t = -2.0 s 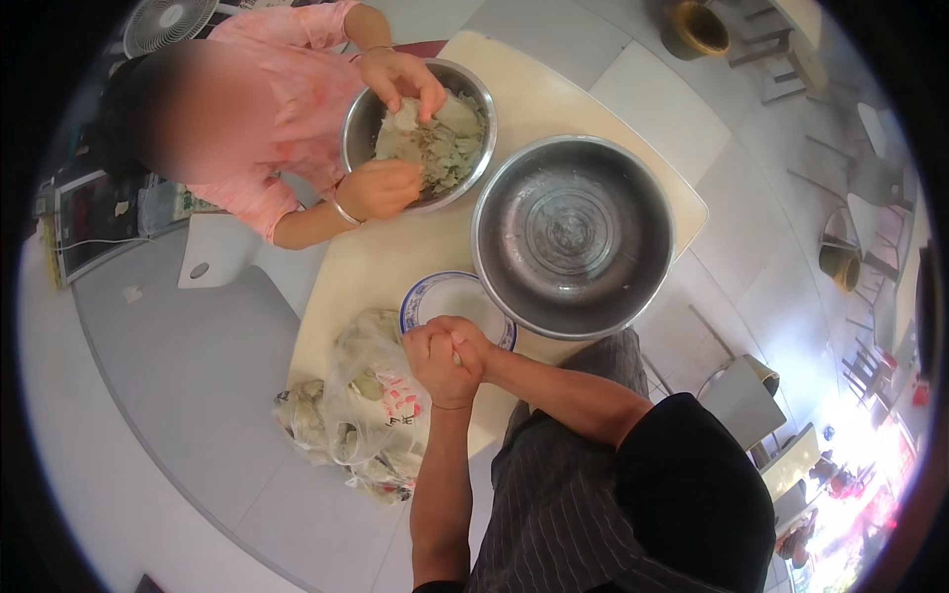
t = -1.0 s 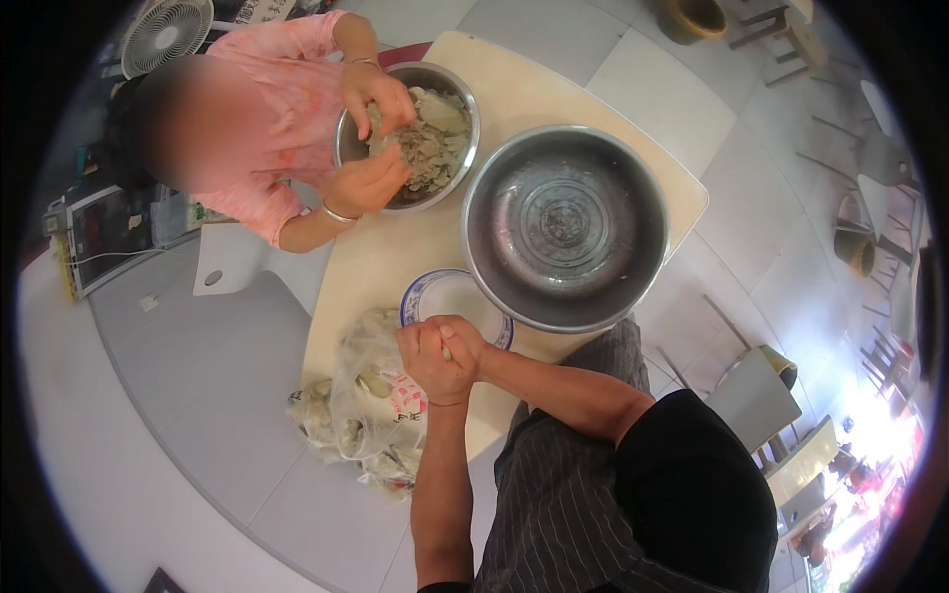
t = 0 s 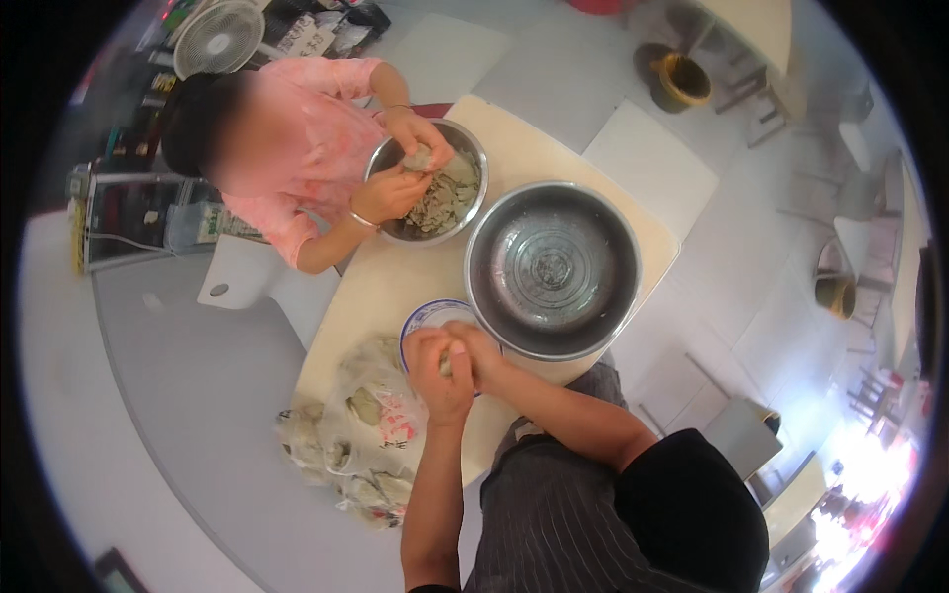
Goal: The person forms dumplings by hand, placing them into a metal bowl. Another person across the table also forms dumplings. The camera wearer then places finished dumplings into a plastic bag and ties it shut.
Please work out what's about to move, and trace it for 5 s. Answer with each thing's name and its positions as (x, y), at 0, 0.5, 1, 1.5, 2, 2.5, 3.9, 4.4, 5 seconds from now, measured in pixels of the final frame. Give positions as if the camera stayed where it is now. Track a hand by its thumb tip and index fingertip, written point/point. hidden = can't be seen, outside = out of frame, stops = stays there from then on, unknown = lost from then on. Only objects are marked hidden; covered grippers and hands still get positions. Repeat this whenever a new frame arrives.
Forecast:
open plastic bag with red print: (380, 393) (380, 393) (399, 372) (387, 375) (375, 396) stops
handful of pale green dumpling pieces: (446, 362) (553, 248) (557, 238) stops
handful of pale green dumpling pieces: hidden hidden hidden (396, 356) (383, 393) (386, 386) (448, 365) (457, 364) (458, 356)
left hand: (457, 348)/(451, 344) (441, 345)/(437, 337) (392, 380)/(366, 368) (404, 396)/(397, 382) (375, 408)/(376, 389) (392, 404)/(364, 384) (450, 373)/(433, 361) (459, 384)/(454, 375) (439, 402)/(438, 393)
right hand: (450, 331)/(440, 335) (567, 240)/(567, 229) (437, 396)/(431, 399) (385, 350)/(379, 335) (362, 404)/(367, 374) (386, 371)/(392, 357) (445, 338)/(443, 339) (440, 348)/(444, 350) (442, 341)/(453, 313)

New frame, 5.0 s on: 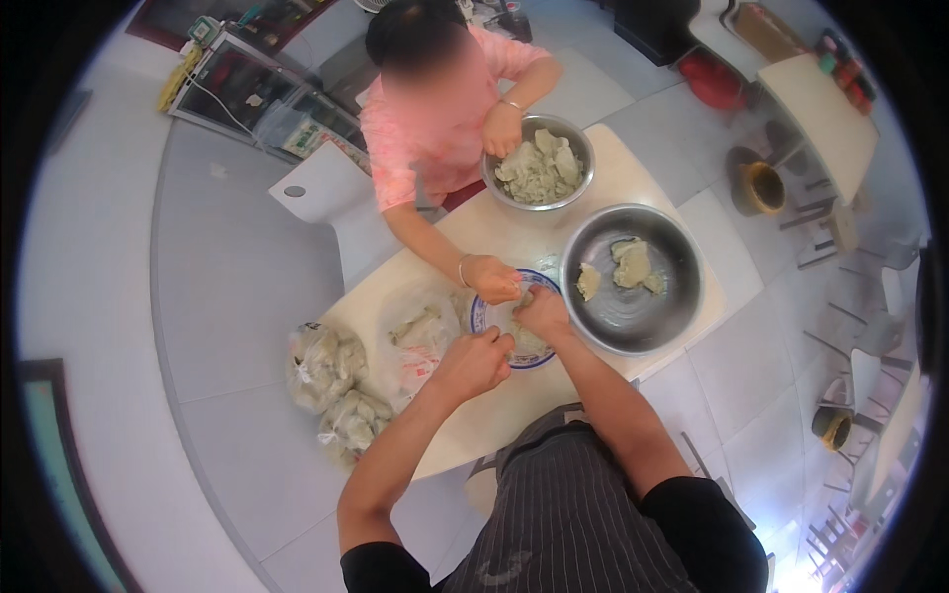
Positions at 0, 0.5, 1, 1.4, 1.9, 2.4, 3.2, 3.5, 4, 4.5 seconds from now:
left hand: (495, 359)/(499, 349) (493, 325)/(485, 305) (520, 337)/(510, 321) (531, 339)/(525, 330) (522, 322)/(519, 321) (521, 315)/(521, 317) (533, 308)/(523, 291) (523, 328)/(509, 300) (535, 349)/(527, 336) (540, 328)/(532, 324)
right hand: (508, 313)/(524, 295) (506, 305)/(501, 305) (510, 311)/(495, 311) (510, 315)/(492, 320) (508, 321)/(499, 325) (510, 318)/(503, 327) (523, 306)/(500, 305) (508, 314)/(491, 313) (507, 305)/(489, 315) (516, 302)/(503, 311)

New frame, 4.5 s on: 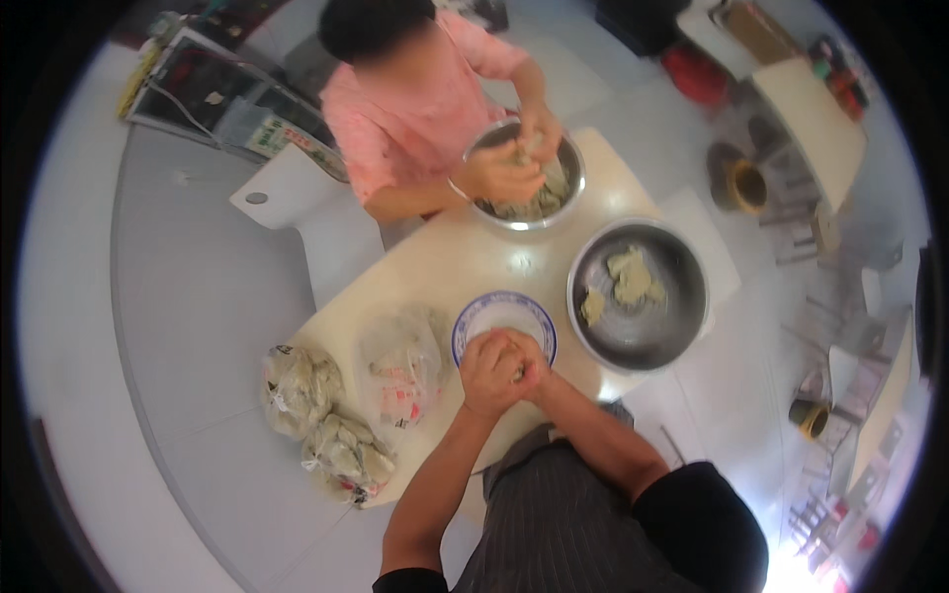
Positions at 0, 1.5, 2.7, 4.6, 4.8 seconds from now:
left hand: (529, 361)/(521, 359) (508, 342)/(507, 345) stops
right hand: (500, 327)/(487, 337) (477, 353)/(470, 362) (486, 348)/(482, 348) (485, 342)/(477, 349) (484, 343)/(475, 352)

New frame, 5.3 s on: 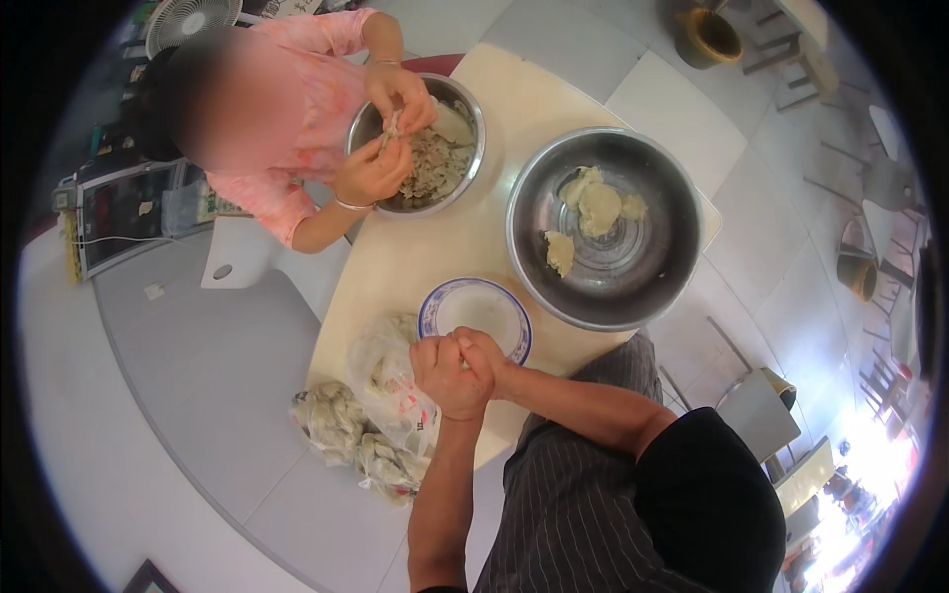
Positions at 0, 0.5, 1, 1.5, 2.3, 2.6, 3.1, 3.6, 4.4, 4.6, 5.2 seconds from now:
large steel basin: (603, 228) (603, 228) (609, 216) (598, 234) (600, 221) (602, 219) (600, 223) (579, 249) stops
handful of pale green dumpling pieces: (463, 362) (476, 341) (570, 235) (562, 251) stops
handful of pale green dumpling pieces: hidden hidden hidden hidden hidden hidden (403, 327) (388, 395) (458, 394) (458, 387) (466, 361)
left hand: (462, 338)/(460, 349) (487, 320)/(484, 326) (571, 277)/(563, 254) (395, 353)/(379, 343) (396, 345)/(386, 328) (389, 346)/(377, 331) (408, 327)/(409, 321) (396, 394)/(378, 381) (465, 402)/(445, 379) (465, 395)/(448, 377) (465, 346)/(464, 349)
right hand: (454, 336)/(450, 349) (485, 303)/(474, 313) (623, 246)/(624, 225) (583, 294)/(567, 274) (584, 289)/(578, 275) (586, 288)/(578, 270) (590, 297)/(584, 281) (563, 322)/(551, 302) (449, 347)/(422, 363) (447, 340)/(426, 361) (450, 335)/(437, 347)

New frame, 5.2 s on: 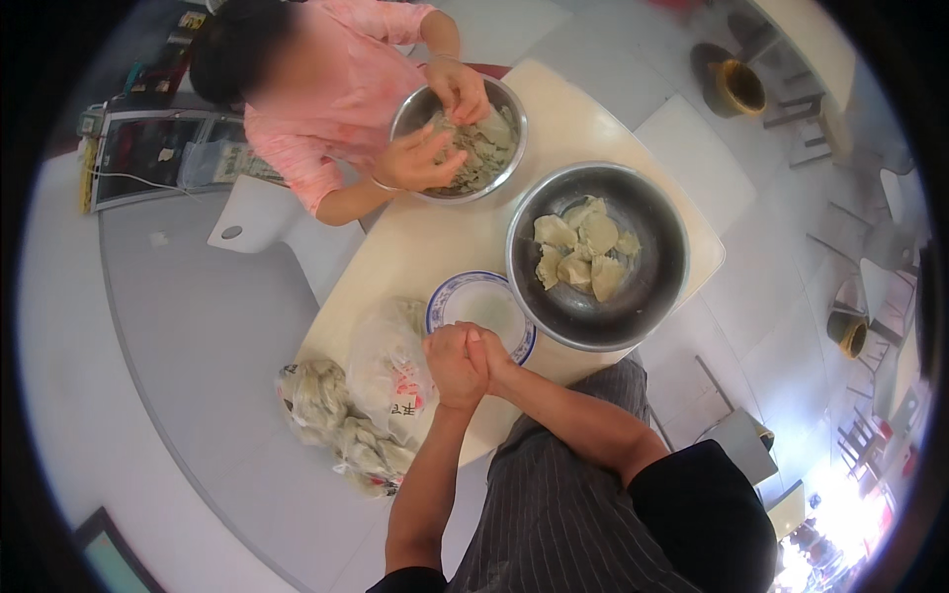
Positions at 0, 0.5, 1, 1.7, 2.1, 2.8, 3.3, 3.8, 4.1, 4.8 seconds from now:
handful of pale green dumpling pieces: (470, 351) (468, 343) (465, 339) (467, 333) (484, 345) (471, 352) (461, 351) (461, 350) stops
left hand: (475, 334)/(473, 338) (469, 315)/(465, 331) (467, 306)/(464, 324) (463, 303)/(463, 315) (508, 347)/(484, 325) (480, 331)/(474, 337) (470, 318)/(465, 330) (467, 316)/(464, 329) (468, 316)/(464, 328) (460, 314)/(459, 324)
right hand: (456, 326)/(441, 336) (458, 325)/(441, 331) (461, 325)/(439, 329) (467, 309)/(448, 318) (474, 298)/(450, 324) (463, 320)/(444, 325) (450, 326)/(430, 330) (447, 329)/(431, 335) (446, 331)/(430, 340) (454, 319)/(439, 330)

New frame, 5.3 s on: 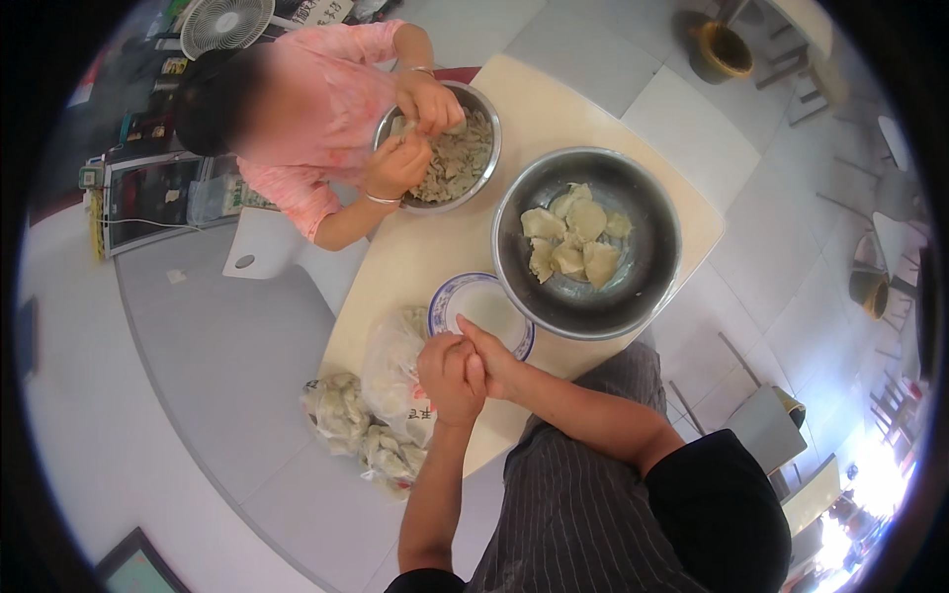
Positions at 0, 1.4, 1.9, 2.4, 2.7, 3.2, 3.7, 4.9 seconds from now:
handful of pale green dumpling pieces: (464, 365) (462, 362) (458, 362) (458, 360) (457, 359) (467, 348) (592, 199) hidden
left hand: (476, 351)/(466, 344) (469, 335)/(467, 345) (468, 336)/(463, 349) (468, 334)/(462, 347) (469, 333)/(462, 346) (474, 324)/(469, 333) (526, 304)/(519, 292) (442, 322)/(430, 303)
right hand: (460, 318)/(445, 341) (449, 339)/(443, 351) (446, 343)/(437, 350) (443, 341)/(434, 347) (443, 340)/(434, 346) (458, 318)/(446, 328) (610, 187)/(609, 175) (549, 349)/(538, 351)

